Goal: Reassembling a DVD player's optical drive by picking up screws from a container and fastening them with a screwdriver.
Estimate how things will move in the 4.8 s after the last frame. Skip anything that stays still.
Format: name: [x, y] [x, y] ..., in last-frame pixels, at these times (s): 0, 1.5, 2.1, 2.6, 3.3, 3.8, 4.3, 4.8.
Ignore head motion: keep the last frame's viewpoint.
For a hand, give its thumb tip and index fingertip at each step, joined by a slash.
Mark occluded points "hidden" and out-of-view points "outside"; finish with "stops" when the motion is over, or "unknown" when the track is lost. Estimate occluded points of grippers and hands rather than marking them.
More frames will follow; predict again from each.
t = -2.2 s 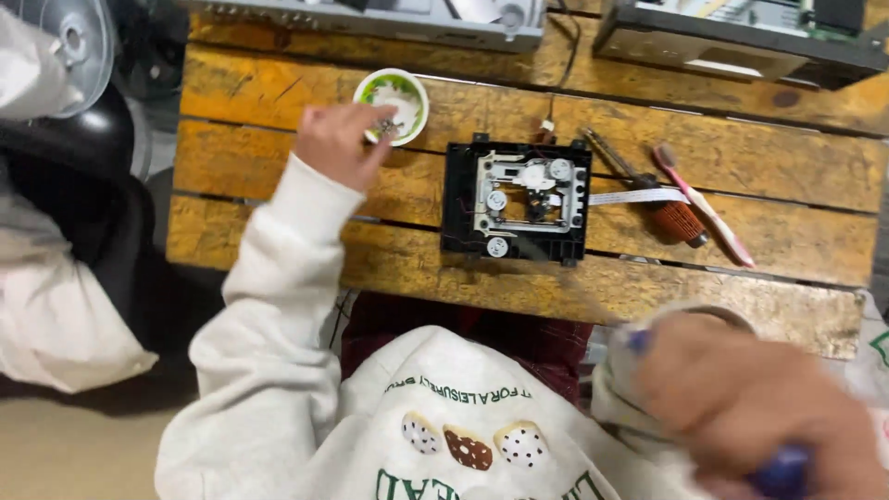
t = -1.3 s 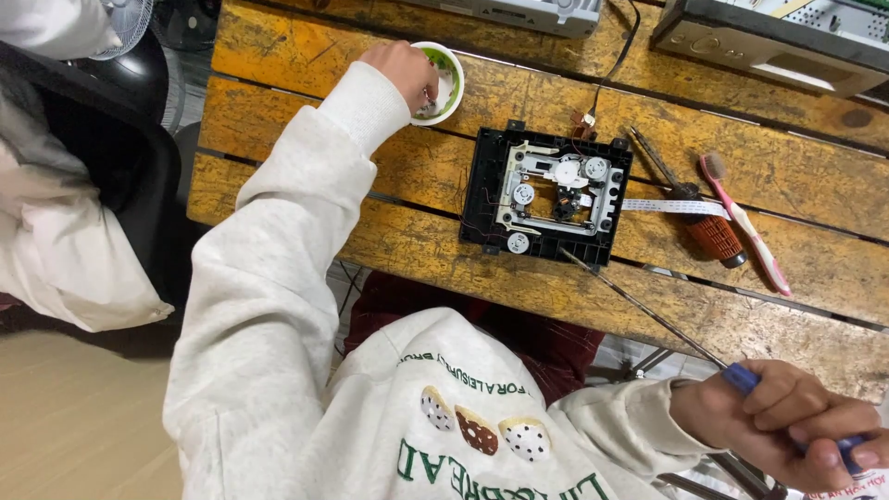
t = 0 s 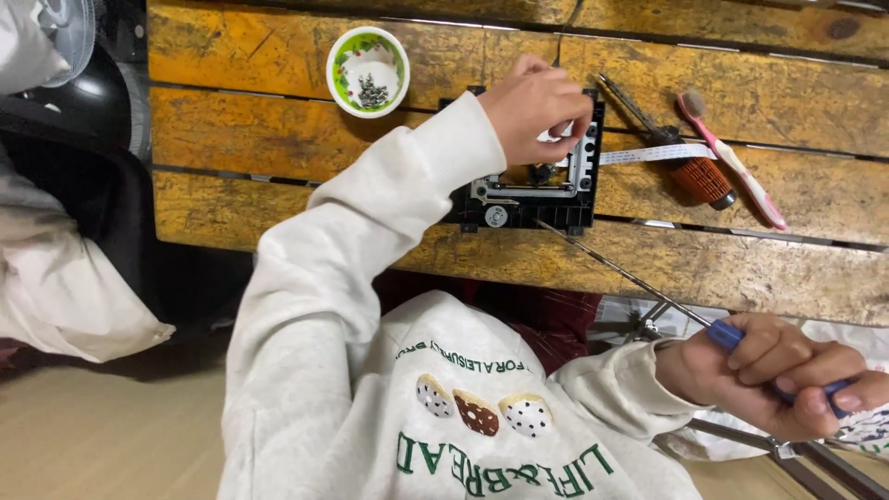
long screwdriver with blue handle: [708, 326] [679, 310] [712, 339] [730, 350] [741, 347] [742, 353] [742, 353] [714, 349]
left hand: [576, 139]/[574, 138] [559, 139]/[550, 140] [556, 132]/[550, 125] [557, 136]/[562, 118] [558, 119]/[553, 111] [560, 131]/[560, 114] [555, 139]/[564, 117] [564, 139]/[572, 123]
right hand: [816, 389]/[821, 404] [735, 360]/[769, 372] [776, 387]/[803, 402] [792, 388]/[807, 400] [803, 384]/[814, 394] [808, 391]/[824, 404] [807, 395]/[829, 408] [809, 418]/[827, 431]

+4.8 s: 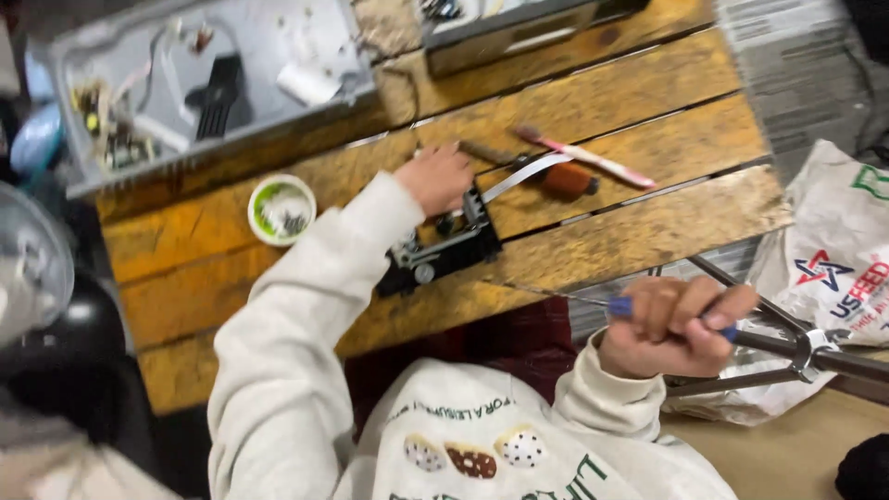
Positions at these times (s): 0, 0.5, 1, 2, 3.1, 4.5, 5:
long screwdriver with blue handle: [606, 304] [599, 302] [607, 300] [588, 298] [589, 297] [590, 299] [598, 299]
left hand: [459, 193]/[460, 179] [458, 198]/[459, 172] [446, 195]/[450, 177] [447, 205]/[445, 187] [441, 198]/[448, 189] [463, 177]/[456, 180] [464, 180]/[460, 175]
right hand: [692, 326]/[711, 330] [688, 320]/[704, 324] [695, 322]/[713, 324] [658, 318]/[684, 316] [667, 315]/[692, 311] [682, 309]/[698, 311] [691, 309]/[706, 313]

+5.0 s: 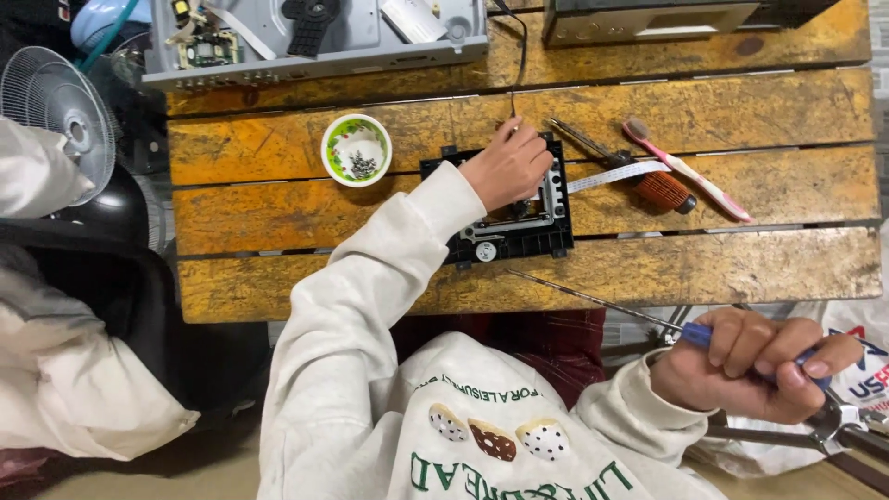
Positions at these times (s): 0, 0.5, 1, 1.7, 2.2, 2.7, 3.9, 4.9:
long screwdriver with blue handle: [678, 329] [671, 330] [676, 329] [669, 328] [722, 328] [778, 315] [776, 310] [735, 310]
left hand: [543, 167]/[541, 161] [543, 179]/[552, 162] [548, 173]/[550, 163] [543, 171]/[541, 170] [531, 164]/[538, 166] [540, 173]/[539, 181] [538, 183]/[537, 192] [531, 188]/[537, 201]
right hand: [789, 368]/[805, 376] [776, 357]/[786, 375] [779, 350]/[789, 369] [777, 364]/[789, 370] [849, 378]/[846, 391] outside outside/[883, 383] outside/[857, 409]

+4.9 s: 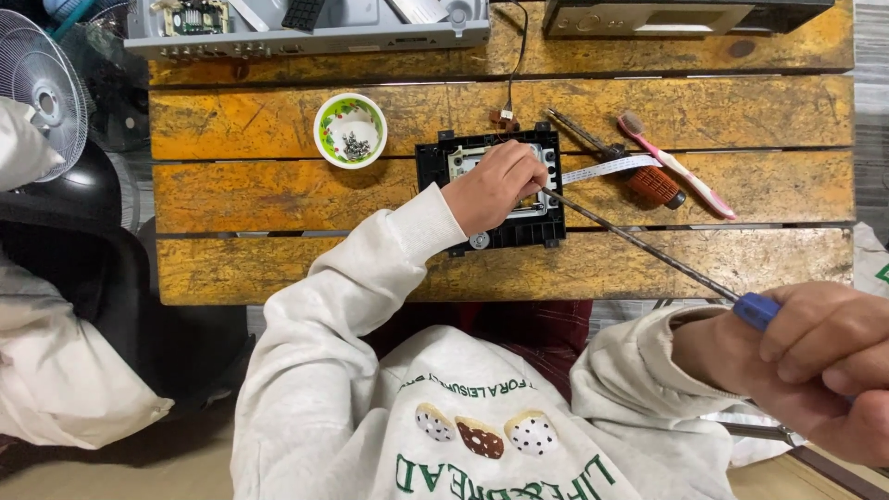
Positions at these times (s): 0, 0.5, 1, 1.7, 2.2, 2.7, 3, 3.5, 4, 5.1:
long screwdriver with blue handle: [731, 297] [727, 223] [681, 147] [664, 143] [651, 145] [604, 132] [604, 98] [613, 105] [605, 115] [597, 126]
small metal screw: [542, 187] [530, 170] hidden hidden hidden hidden hidden hidden hidden hidden
left hand: [529, 176]/[535, 189] [523, 164]/[529, 161] [520, 187]/[519, 191] [523, 192]/[520, 194] stops
right hand: [882, 405]/[842, 392] [884, 286]/[846, 284] [781, 118]/[797, 112] [751, 110]/[773, 103] [723, 109]/[749, 108] [631, 76]/[678, 47] [715, 37]/[689, 10] [732, 50]/outside [667, 48]/[711, 17] [735, 85]/[701, 57]

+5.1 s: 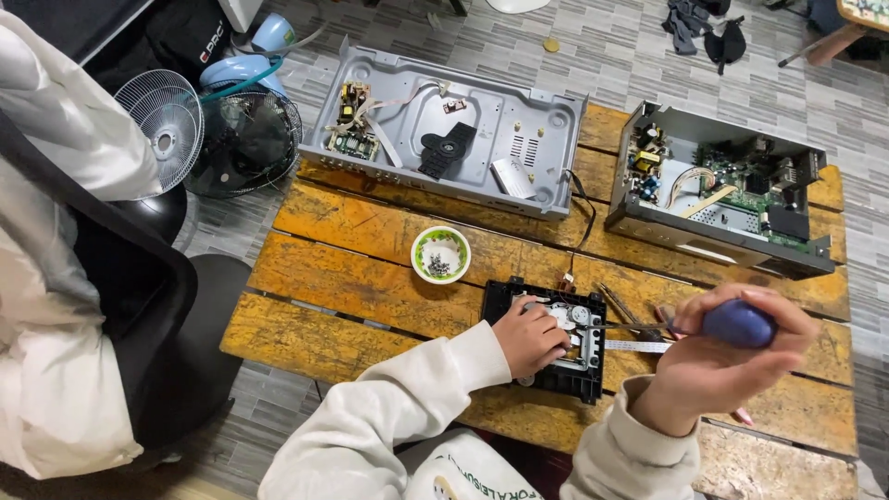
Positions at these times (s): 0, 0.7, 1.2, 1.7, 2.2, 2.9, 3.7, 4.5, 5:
long screwdriver with blue handle: [670, 326] [680, 313] [673, 322] [667, 317] [693, 310] [682, 308] [673, 309] [683, 307] [667, 297]
right hand: [783, 335]/[753, 305] [764, 290]/[768, 277] [715, 314]/[759, 320] [676, 330]/[720, 313] [759, 330]/[765, 277] [764, 314]/[765, 282] [699, 302]/[747, 286] [715, 265]/[751, 278] [715, 273]/[755, 266]

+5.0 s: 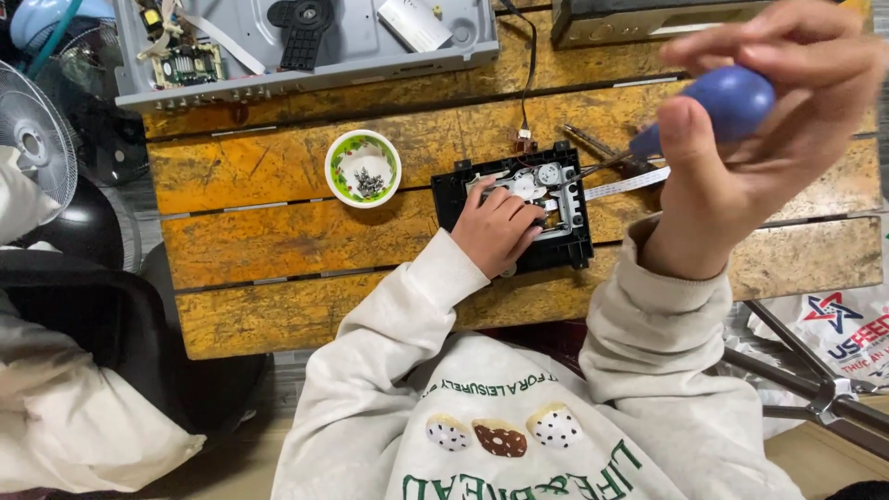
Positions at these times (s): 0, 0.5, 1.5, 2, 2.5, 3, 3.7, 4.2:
long screwdriver with blue handle: [631, 151] [647, 152] [699, 204] [714, 214] [663, 166] [670, 173] [741, 243] [723, 242]
left hand: [537, 226]/[539, 218] [538, 225]/[539, 218] [535, 226]/[536, 215] [534, 226]/[535, 215] [536, 222]/[538, 213] [535, 222]/[536, 214] [514, 195]/[533, 177] [534, 188]/[536, 183]
right hand: [696, 89]/[760, 54] [778, 123]/[774, 68] [837, 250]/[821, 185] [876, 263]/[818, 213] [746, 123]/[765, 89] [741, 97]/[799, 98] [860, 265]/[855, 243] [826, 244]/[821, 224]

